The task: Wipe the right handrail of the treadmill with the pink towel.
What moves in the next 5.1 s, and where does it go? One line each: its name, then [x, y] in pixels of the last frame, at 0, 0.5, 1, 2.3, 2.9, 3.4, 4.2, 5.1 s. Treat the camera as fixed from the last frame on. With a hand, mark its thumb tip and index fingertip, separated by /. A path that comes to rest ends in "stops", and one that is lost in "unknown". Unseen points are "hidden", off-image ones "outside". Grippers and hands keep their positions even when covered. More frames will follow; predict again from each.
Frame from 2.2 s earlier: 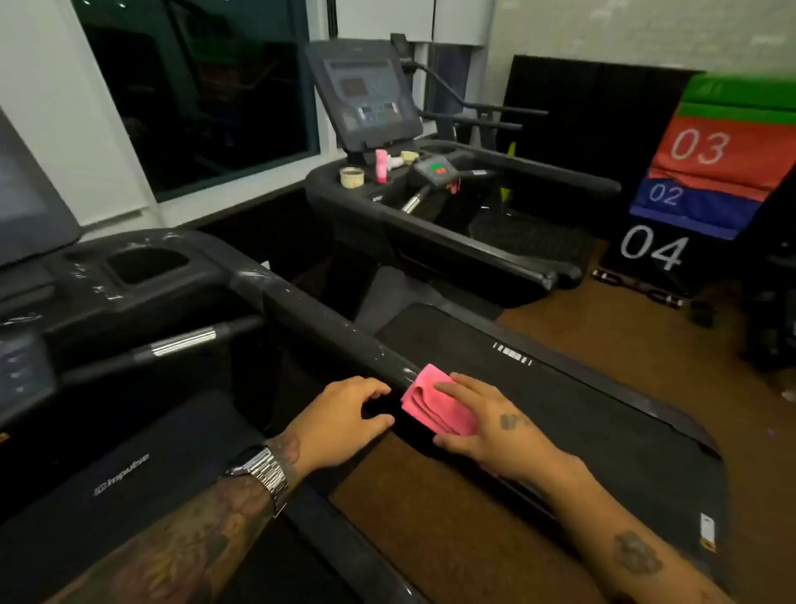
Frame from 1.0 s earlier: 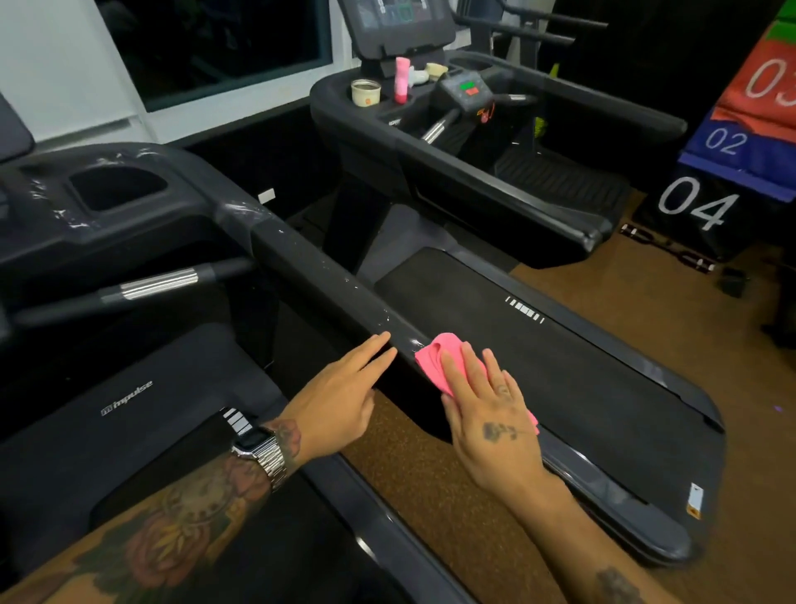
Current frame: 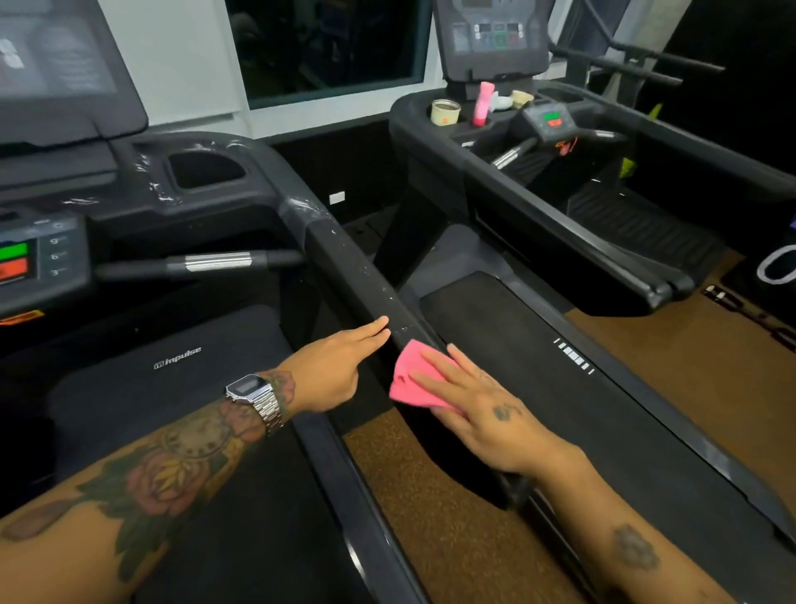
pink towel: [425, 377] [442, 339] [393, 348] [360, 262] [341, 243] [341, 259] [334, 256] [293, 207]
left hand: [353, 361]/[392, 320] [349, 349]/[381, 304] [331, 319]/[372, 295] [288, 265]/[295, 240] [290, 267]/[283, 253] [289, 267]/[286, 250] [283, 273]/[284, 253] [253, 272]/[242, 266]
right hand: [434, 405]/[414, 365] [440, 355]/[451, 351] [386, 381]/[366, 350] [333, 285]/[358, 236] [316, 251]/[339, 223] [327, 278]/[332, 243] [324, 277]/[317, 241] [286, 226]/[266, 212]

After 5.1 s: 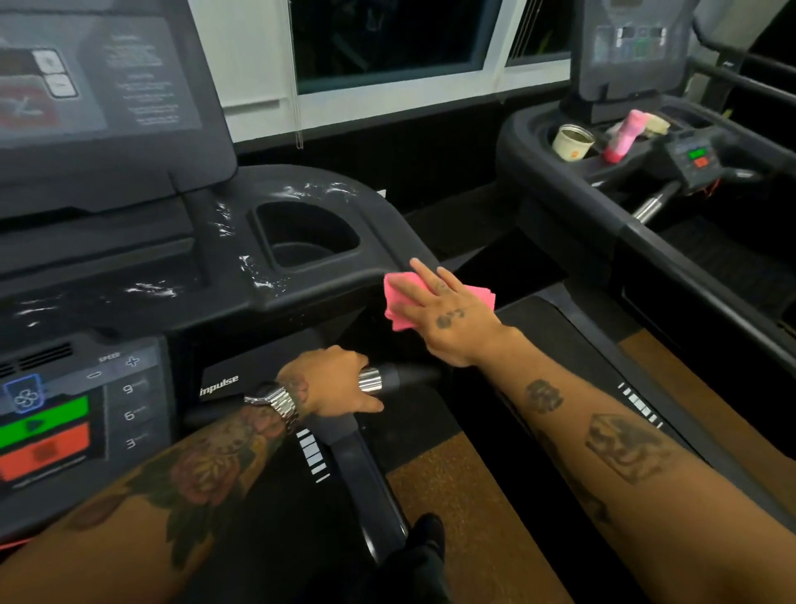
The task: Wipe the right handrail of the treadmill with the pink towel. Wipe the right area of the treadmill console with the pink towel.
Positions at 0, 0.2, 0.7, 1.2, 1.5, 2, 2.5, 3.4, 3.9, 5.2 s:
pink towel: [430, 301] [457, 345] [416, 292] [433, 313] [457, 354] [426, 266] [493, 358] [417, 365] [415, 368] [351, 185]
left hand: [386, 405]/[361, 382] [387, 407]/[359, 386] [385, 408]/[365, 386] [386, 411]/[363, 387] [387, 408]/[365, 385] [386, 408]/[364, 387] [386, 408]/[366, 387] [386, 409]/[367, 389] [387, 410]/[365, 387] [351, 253]/[333, 246]
right hand: [422, 330]/[391, 303] [447, 372]/[418, 363] [399, 311]/[384, 304] [430, 342]/[400, 330] [464, 381]/[427, 364] [418, 284]/[421, 247] [478, 375]/[485, 331] [407, 385]/[402, 350] [425, 398]/[412, 368] [339, 200]/[346, 169]

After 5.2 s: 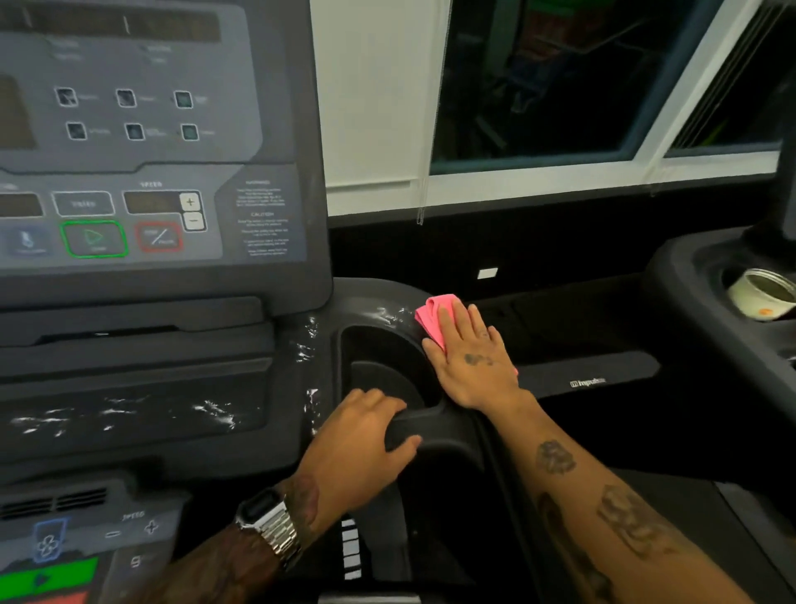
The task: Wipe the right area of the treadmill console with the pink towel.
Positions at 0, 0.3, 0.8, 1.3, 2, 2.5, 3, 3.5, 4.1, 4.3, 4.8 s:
pink towel: [448, 324] [396, 303] [418, 344] [343, 323] [371, 322] [379, 325] [410, 341] [370, 320] [326, 324] [316, 344] [311, 323]
left hand: [422, 437]/[408, 404] [405, 419]/[403, 402] [401, 417]/[402, 407] [400, 422]/[403, 403] [398, 429]/[398, 408] [400, 434]/[399, 411] [399, 423]/[396, 408] [305, 396]/[301, 372] [277, 423]/[277, 408] [278, 426]/[276, 414] [277, 430]/[278, 407]
right hand: [430, 341]/[447, 303] [382, 324]/[384, 285] [437, 364]/[416, 332] [373, 333]/[335, 314] [383, 335]/[356, 306] [396, 338]/[374, 303] [431, 364]/[413, 328] [375, 310]/[350, 301] [325, 339]/[300, 308] [331, 354]/[303, 334] [322, 333]/[294, 304]

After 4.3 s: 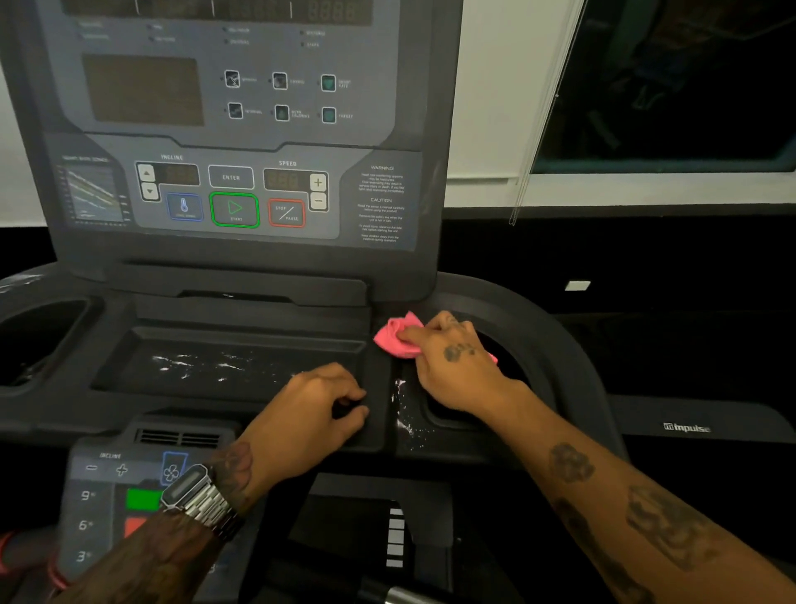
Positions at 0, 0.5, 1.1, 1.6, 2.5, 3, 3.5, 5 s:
pink towel: [410, 336] [406, 314] [411, 416] [430, 342] [420, 331] [433, 431] [511, 459] [414, 417]
left hand: [367, 411]/[367, 399] [367, 415]/[369, 393] [344, 410]/[362, 394] [346, 407]/[366, 392] [337, 408]/[362, 391] [338, 410]/[360, 399] [341, 412]/[359, 402] [337, 422]/[345, 431]
right hand: [424, 349]/[398, 324] [416, 326]/[392, 292] [436, 431]/[395, 409] [428, 365]/[404, 335] [428, 343]/[401, 309] [435, 448]/[398, 433] [544, 470]/[489, 435] [417, 459]/[401, 419]

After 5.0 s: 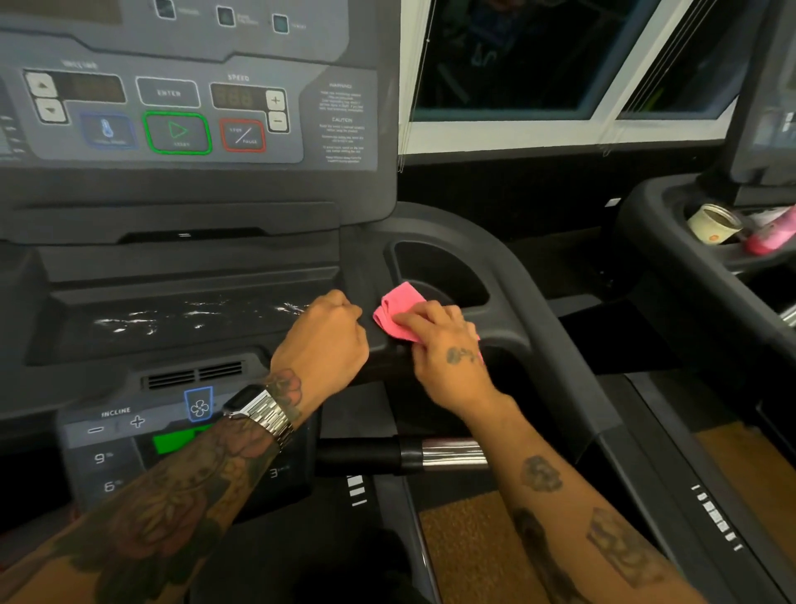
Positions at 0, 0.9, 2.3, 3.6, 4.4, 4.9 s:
pink towel: [405, 314] [382, 268] [423, 271] [386, 291] [381, 76] [389, 145]
left hand: [350, 326]/[352, 336] [355, 325]/[355, 339] [355, 323]/[357, 322] [352, 317]/[365, 314] [352, 318]/[360, 302] [352, 318]/[360, 302]
right hand: [416, 345]/[394, 319] [384, 280]/[375, 262] [431, 261]/[407, 234] [395, 315]/[369, 284] [403, 110]/[370, 76] [411, 167]/[379, 143]

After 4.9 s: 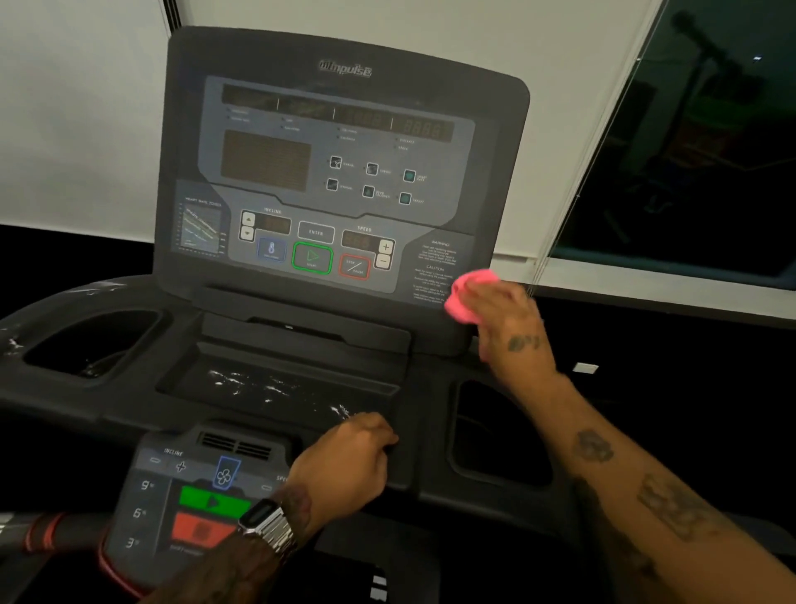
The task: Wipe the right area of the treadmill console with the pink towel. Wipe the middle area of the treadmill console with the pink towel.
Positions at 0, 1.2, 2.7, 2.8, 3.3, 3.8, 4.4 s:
pink towel: [470, 296] [301, 394] [239, 387] [250, 390] [376, 413] [345, 416] [206, 375]
left hand: [383, 446]/[401, 431] [235, 414]/[233, 424] [216, 398]/[236, 402] [231, 399]/[251, 400] [387, 402]/[397, 395] [330, 419]/[345, 419] [217, 376]/[223, 368]
right hand: [485, 320]/[462, 293] [289, 418]/[296, 392] [381, 428]/[408, 399] [383, 425]/[407, 399] [399, 416]/[421, 397] [394, 416]/[422, 400] [377, 409]/[415, 396]

